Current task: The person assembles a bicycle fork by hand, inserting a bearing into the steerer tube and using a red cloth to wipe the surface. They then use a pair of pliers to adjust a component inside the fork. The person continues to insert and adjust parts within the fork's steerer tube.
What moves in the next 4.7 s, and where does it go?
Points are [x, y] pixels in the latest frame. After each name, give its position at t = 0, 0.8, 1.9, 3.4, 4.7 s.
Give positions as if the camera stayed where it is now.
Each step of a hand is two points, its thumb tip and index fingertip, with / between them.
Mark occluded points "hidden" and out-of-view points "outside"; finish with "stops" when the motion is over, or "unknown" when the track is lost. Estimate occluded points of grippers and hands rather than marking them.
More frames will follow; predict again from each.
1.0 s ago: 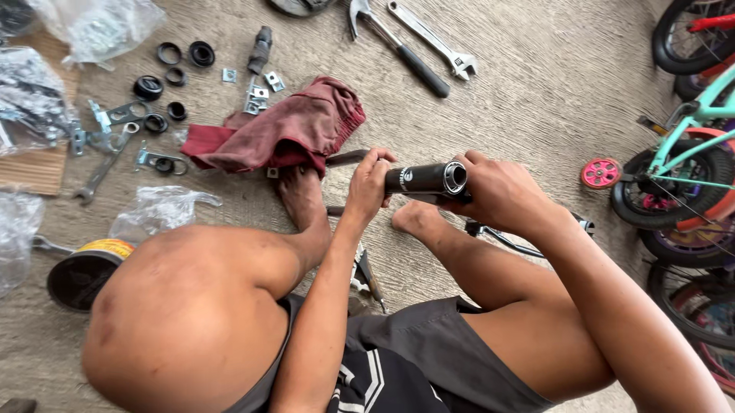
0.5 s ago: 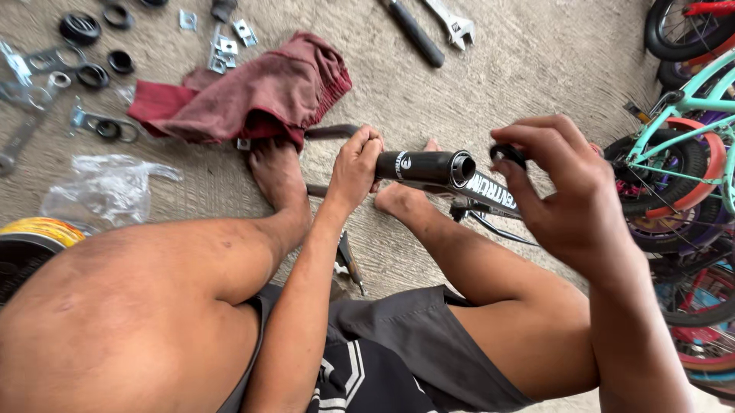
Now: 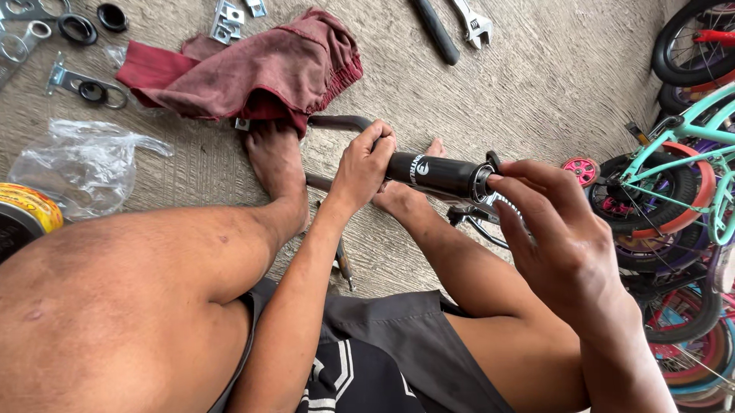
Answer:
black headset ring: [494, 162] [495, 182] [493, 185] [485, 185] [483, 183]
right hand: [500, 204]/[498, 177] [482, 214]/[496, 150] [488, 211]/[502, 154] [479, 213]/[492, 153] [474, 210]/[494, 154]

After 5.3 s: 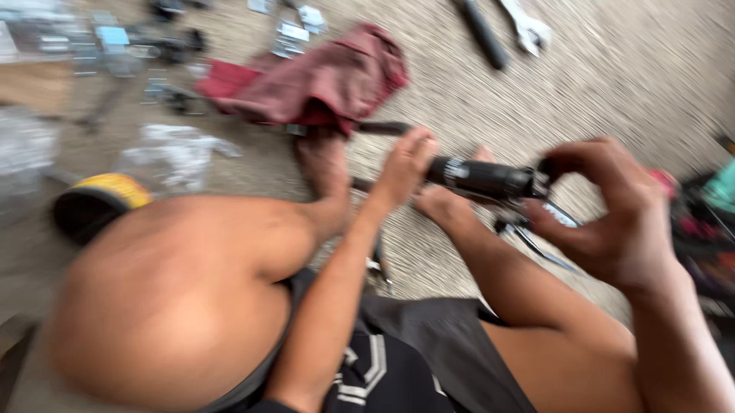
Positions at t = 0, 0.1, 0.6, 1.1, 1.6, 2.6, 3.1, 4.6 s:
black bicycle frame with fork: [479, 178] [482, 171] [500, 164] [400, 192] [403, 199] [490, 189] [462, 182] [458, 183]
black headset ring: [542, 178] [555, 152] [470, 84] [273, 50] [270, 21] hidden hidden hidden
black headset ring: hidden hidden outside outside outside [544, 192] [534, 173] [536, 171]
left hand: [435, 140]/[435, 146] [436, 139]/[440, 145] [447, 136]/[452, 140] [479, 159]/[476, 164] [492, 172]/[491, 184] [437, 147]/[439, 151] [424, 142]/[428, 153] [423, 142]/[427, 155]
right hand: [528, 200]/[549, 149] [540, 175]/[557, 129] [468, 111]/[454, 63] [267, 63]/[260, 32] [277, 6]/outside [548, 232]/[587, 203] [516, 213]/[533, 152] [518, 217]/[526, 147]

